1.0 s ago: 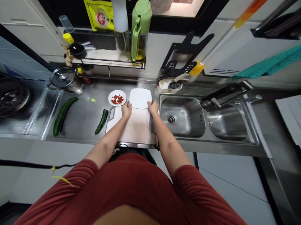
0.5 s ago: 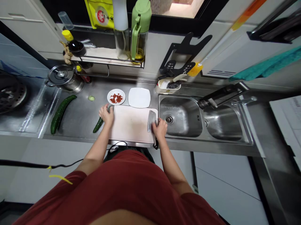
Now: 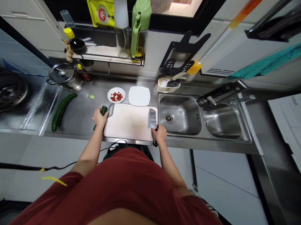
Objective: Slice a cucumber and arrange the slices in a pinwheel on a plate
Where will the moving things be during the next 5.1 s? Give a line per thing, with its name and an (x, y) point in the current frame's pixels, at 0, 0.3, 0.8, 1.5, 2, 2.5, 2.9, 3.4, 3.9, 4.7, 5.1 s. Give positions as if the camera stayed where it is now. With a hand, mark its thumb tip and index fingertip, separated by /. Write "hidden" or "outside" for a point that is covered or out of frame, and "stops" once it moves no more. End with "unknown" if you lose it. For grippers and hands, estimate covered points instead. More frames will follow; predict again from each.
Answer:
short cut cucumber: (100, 117) (100, 116) (109, 116) (121, 123) stops
black-handled cleaver: (152, 122) (152, 122) (152, 122) (153, 123) (147, 119) (137, 119) (134, 120) (132, 119) (133, 121) (131, 119) (130, 115)
left hand: (107, 112)/(102, 109) (106, 113)/(102, 110) (116, 115)/(114, 109) (128, 122)/(129, 117) (127, 120)/(129, 115) stops
right hand: (153, 128)/(157, 126) (153, 128)/(157, 126) (153, 128)/(157, 126) (154, 127)/(156, 126) (147, 125)/(148, 124) (140, 127)/(140, 125) (138, 127)/(137, 124) (137, 128)/(136, 125) (138, 131)/(136, 128) (137, 129)/(135, 125) (135, 125)/(133, 121)

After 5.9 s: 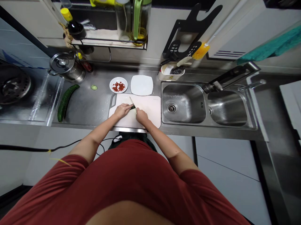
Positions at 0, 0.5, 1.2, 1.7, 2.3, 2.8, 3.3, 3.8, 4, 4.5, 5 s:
black-handled cleaver: (134, 105) (136, 109) (135, 107) (134, 106) (134, 106) (135, 107) (134, 106) (135, 107) (134, 105) (134, 107) (136, 111)
right hand: (139, 115)/(137, 111) (141, 118)/(139, 116) (140, 117)/(138, 114) (139, 116)/(137, 113) (139, 116)/(137, 113) (140, 116)/(138, 114) (139, 115)/(137, 112) (140, 117)/(138, 114) (138, 114)/(136, 111) (139, 116)/(137, 113) (142, 122)/(140, 118)

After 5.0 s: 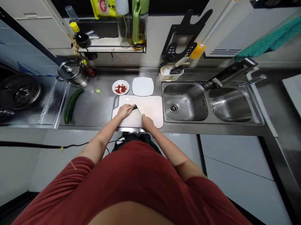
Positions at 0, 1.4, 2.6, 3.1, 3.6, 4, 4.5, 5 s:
black-handled cleaver: (139, 111) (144, 110) (149, 111) (148, 111) (142, 107) (139, 108) stops
thin cucumber slice: hidden (141, 106) (123, 99) stops
left hand: (132, 109)/(135, 105) (135, 102)/(136, 99) (122, 98)/(122, 98) (123, 98)/(123, 98) (133, 110)/(134, 106) (133, 112)/(134, 108) stops
right hand: (145, 121)/(143, 118) (151, 115)/(149, 112) (156, 119)/(155, 115) (155, 118)/(154, 115) (146, 115)/(146, 114) (144, 116)/(143, 115) stops

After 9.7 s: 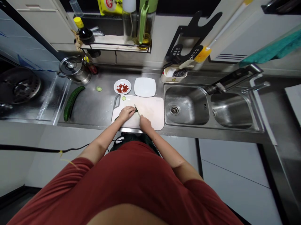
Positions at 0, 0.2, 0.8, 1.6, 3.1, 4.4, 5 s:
black-handled cleaver: (138, 112) (138, 111) (136, 108) (135, 107) (136, 107) (146, 113) (148, 114)
left hand: (135, 111)/(136, 110) (135, 111)/(136, 110) (134, 111)/(136, 110) (135, 111)/(136, 110) (134, 112)/(136, 110) (133, 107)/(134, 105) (144, 110)/(144, 109)
right hand: (143, 121)/(141, 119) (142, 120)/(140, 118) (140, 117)/(139, 114) (140, 117)/(139, 114) (140, 116)/(139, 114) (154, 118)/(151, 114) (154, 118)/(152, 112)

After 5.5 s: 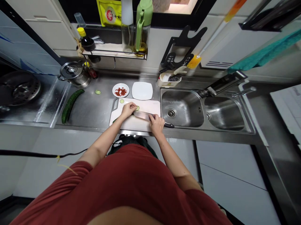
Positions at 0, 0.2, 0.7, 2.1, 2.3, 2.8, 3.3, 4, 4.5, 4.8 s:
black-handled cleaver: (143, 116) (144, 116) (145, 116) (149, 110) (148, 108) (138, 110) (135, 111) (137, 116) (135, 113) (134, 110)
thin cucumber slice: (138, 108) (129, 104) (125, 101) stops
left hand: (136, 107)/(135, 107) (128, 104)/(127, 104) (122, 102)/(123, 101) (123, 105)/(122, 103) (127, 109)/(128, 107) (132, 113)/(134, 112) stops
right hand: (152, 120)/(149, 115) (153, 121)/(151, 115) (153, 121)/(151, 115) (154, 118)/(153, 115) (151, 117)/(151, 115) (142, 117)/(142, 117) (140, 119)/(139, 118) (141, 124)/(141, 123) (140, 121)/(138, 120) (139, 119)/(137, 117)

